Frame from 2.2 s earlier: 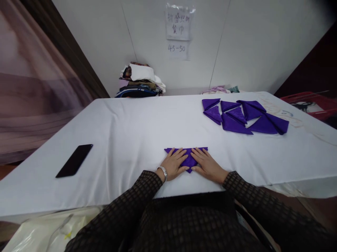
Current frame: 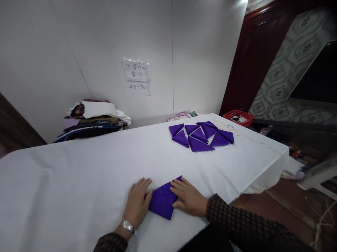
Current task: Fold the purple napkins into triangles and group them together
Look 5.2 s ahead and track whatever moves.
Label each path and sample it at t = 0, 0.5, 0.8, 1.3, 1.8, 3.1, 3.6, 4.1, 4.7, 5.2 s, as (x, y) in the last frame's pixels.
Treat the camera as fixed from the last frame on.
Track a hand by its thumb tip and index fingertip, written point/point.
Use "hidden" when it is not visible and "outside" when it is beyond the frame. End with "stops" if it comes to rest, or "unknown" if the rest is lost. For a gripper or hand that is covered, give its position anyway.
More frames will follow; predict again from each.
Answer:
purple folded napkin: (164, 199) (164, 199) (164, 199) (164, 199) (164, 199) (154, 165) (152, 159) stops
left hand: (150, 192)/(152, 182) (165, 203)/(164, 185) (165, 204)/(165, 185) (166, 217)/(165, 186) (164, 218)/(166, 190) (149, 167)/(150, 163) (145, 162)/(143, 156) (145, 162)/(144, 158) (144, 162)/(144, 161) (142, 164)/(141, 163)
right hand: (173, 208)/(169, 189) (175, 199)/(170, 186) (177, 196)/(173, 183) (181, 194)/(177, 178) (180, 194)/(177, 178) (170, 166)/(173, 170) (165, 160)/(171, 163) (146, 168)/(146, 157) (160, 168)/(159, 157) (161, 169)/(159, 157)

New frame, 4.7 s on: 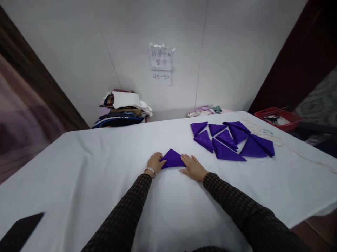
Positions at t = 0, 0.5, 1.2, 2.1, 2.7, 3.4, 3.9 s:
purple folded napkin: (172, 160) (172, 162) (172, 162) (196, 164) (209, 174) (201, 165) (211, 162)
left hand: (165, 160)/(164, 158) (163, 162)/(162, 161) (167, 163)/(162, 154) (188, 170)/(190, 167) (200, 168)/(194, 162) (187, 160)/(189, 158) (198, 161)/(200, 160)
right hand: (181, 171)/(180, 157) (181, 172)/(180, 158) (181, 172)/(180, 159) (210, 163)/(198, 161) (213, 170)/(209, 157) (221, 171)/(210, 171) (217, 169)/(209, 167)

